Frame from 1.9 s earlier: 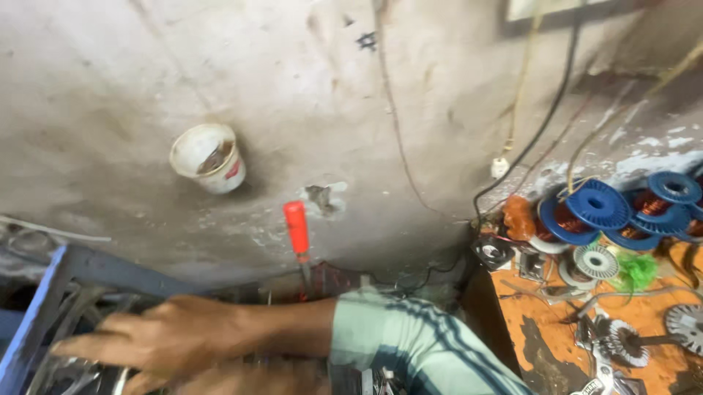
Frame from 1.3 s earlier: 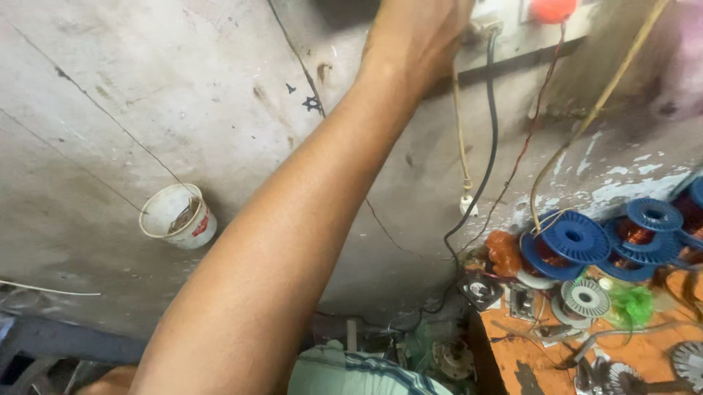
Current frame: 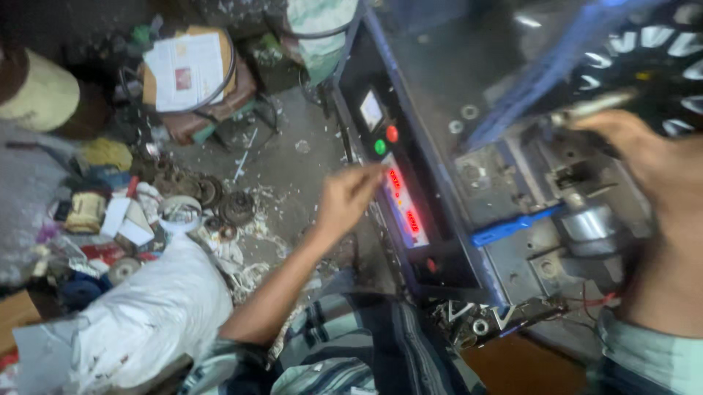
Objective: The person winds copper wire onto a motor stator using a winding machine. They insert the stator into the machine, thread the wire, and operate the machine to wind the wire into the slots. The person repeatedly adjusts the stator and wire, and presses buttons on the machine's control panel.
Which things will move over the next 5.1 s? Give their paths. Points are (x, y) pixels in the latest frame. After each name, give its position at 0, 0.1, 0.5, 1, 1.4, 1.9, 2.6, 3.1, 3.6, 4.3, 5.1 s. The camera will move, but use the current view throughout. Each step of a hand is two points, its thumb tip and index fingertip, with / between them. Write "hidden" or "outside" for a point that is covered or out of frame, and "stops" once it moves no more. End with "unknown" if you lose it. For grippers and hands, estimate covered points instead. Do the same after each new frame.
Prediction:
black slotted motor stator with metal shaft: (643, 82) (637, 69) (618, 65) (628, 62) (635, 60) (641, 50) (640, 51) (639, 42) (631, 45) stops
left hand: (386, 174)/(391, 163) (378, 195)/(381, 179) (385, 196)/(381, 177) (376, 204)/(382, 194) (375, 203)/(381, 199) (378, 200)/(384, 197) (383, 203)/(388, 198) (379, 204)/(386, 199) (377, 205)/(384, 201) (375, 201)/(381, 195) (380, 215)/(387, 201)
right hand: (571, 110)/(570, 77) (567, 107)/(566, 75) (578, 121)/(574, 98) (598, 116)/(590, 101) (597, 112)/(586, 104) (598, 101)/(585, 104) (590, 95)/(585, 91) (589, 97)/(587, 88) (584, 97)/(588, 83) (579, 104)/(590, 82) (570, 110)/(589, 78)

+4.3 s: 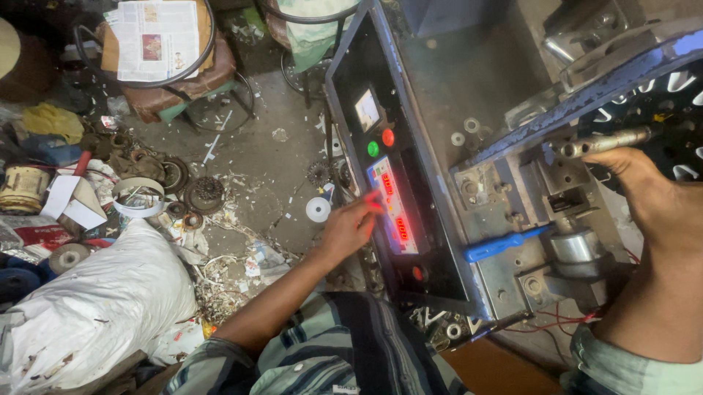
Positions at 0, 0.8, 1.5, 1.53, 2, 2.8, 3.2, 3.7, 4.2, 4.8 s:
left hand: (372, 216)/(379, 210) (374, 230)/(383, 217) (376, 227)/(380, 219) (376, 226)/(380, 219) (375, 226)/(381, 219) (375, 226)/(381, 219) (375, 229)/(381, 221) (381, 253)/(387, 247) (382, 265)/(390, 262) (378, 229)/(385, 220)
right hand: (600, 166)/(612, 148) (593, 170)/(613, 144) (587, 174)/(616, 140) (587, 174)/(616, 140) (585, 175)/(621, 137) (580, 179)/(625, 134) (579, 179)/(628, 128) (575, 180)/(635, 124) (570, 184)/(635, 123) (563, 183)/(639, 116)

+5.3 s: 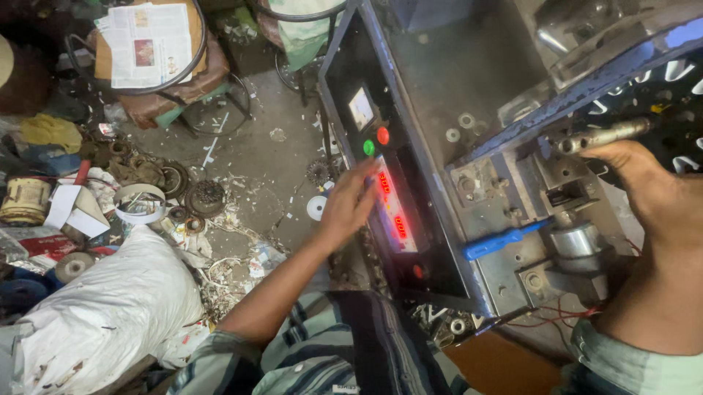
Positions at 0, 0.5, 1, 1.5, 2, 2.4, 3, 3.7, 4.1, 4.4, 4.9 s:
black slotted motor stator with metal shaft: (654, 116) (643, 129) (649, 129) (646, 125) (637, 129) (633, 131) stops
left hand: (377, 190)/(375, 167) (395, 176)/(378, 137) (392, 175)/(379, 136) (398, 176)/(387, 143) (550, 150)/(566, 138) (582, 126)/(605, 135) (574, 121)/(617, 131) (571, 123)/(609, 128) (570, 125)/(605, 130) (567, 123)/(606, 126) (573, 124)/(603, 127)
right hand: (556, 175)/(651, 93) (576, 165)/outside (569, 164)/outside (569, 159)/outside (574, 152)/outside (568, 153)/outside (568, 156)/outside (569, 157)/outside (569, 158)/outside (568, 159)/outside (568, 158)/outside

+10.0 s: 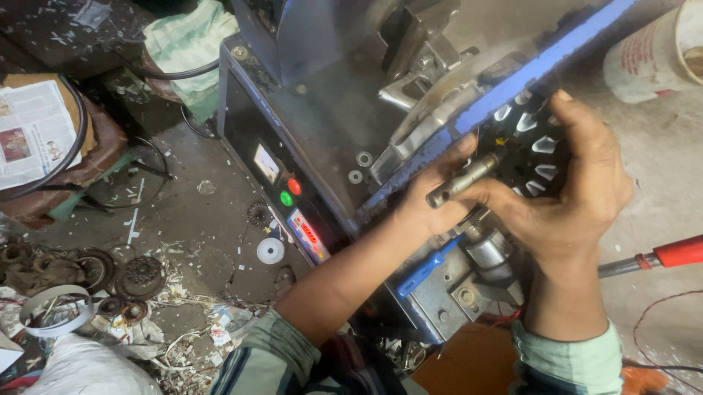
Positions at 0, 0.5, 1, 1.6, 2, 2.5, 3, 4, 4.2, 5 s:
L-shaped metal winding arm: hidden hidden hidden hidden hidden hidden hidden outside outside (325, 60)
left hand: (465, 141)/(500, 133) (460, 140)/(485, 127) (456, 140)/(479, 130) (459, 140)/(488, 129) (459, 140)/(487, 132) (456, 142)/(476, 131) (370, 338)/(411, 316) outside outside (244, 48)/(294, 9)
right hand: (452, 185)/(558, 96) (452, 184)/(557, 98) (452, 186)/(562, 97) (451, 185)/(559, 99) (453, 185)/(558, 98) (451, 186)/(561, 100) (456, 186)/(565, 101) (470, 181)/(570, 88) (470, 181)/(574, 87) (464, 183)/(567, 90)

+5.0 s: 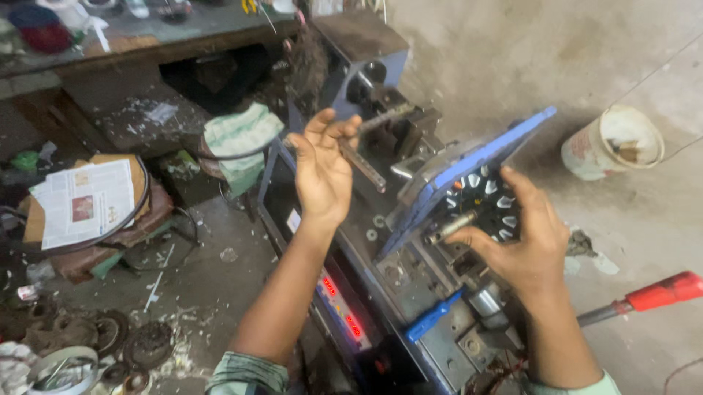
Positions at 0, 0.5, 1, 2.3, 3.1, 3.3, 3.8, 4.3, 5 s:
black slotted motor stator with metal shaft: (480, 206) (474, 204) (479, 210) (483, 240) (473, 227) (492, 223) (493, 219) (486, 216) (487, 213)
L-shaped metal winding arm: (354, 148) (391, 116) stops
left hand: (297, 139)/(330, 116) (453, 248)/(434, 201) (459, 244)/(450, 199) (468, 232)/(465, 224) (460, 220)/(455, 208) (452, 220)/(448, 191) (443, 201)/(455, 190) stops
right hand: (448, 233)/(509, 169) (454, 223)/(499, 171) (492, 211)/(512, 171) (486, 244)/(509, 215) (479, 226)/(494, 195) (501, 219)/(520, 185) (499, 208)/(521, 174) (489, 202)/(512, 169) (490, 198)/(513, 167)

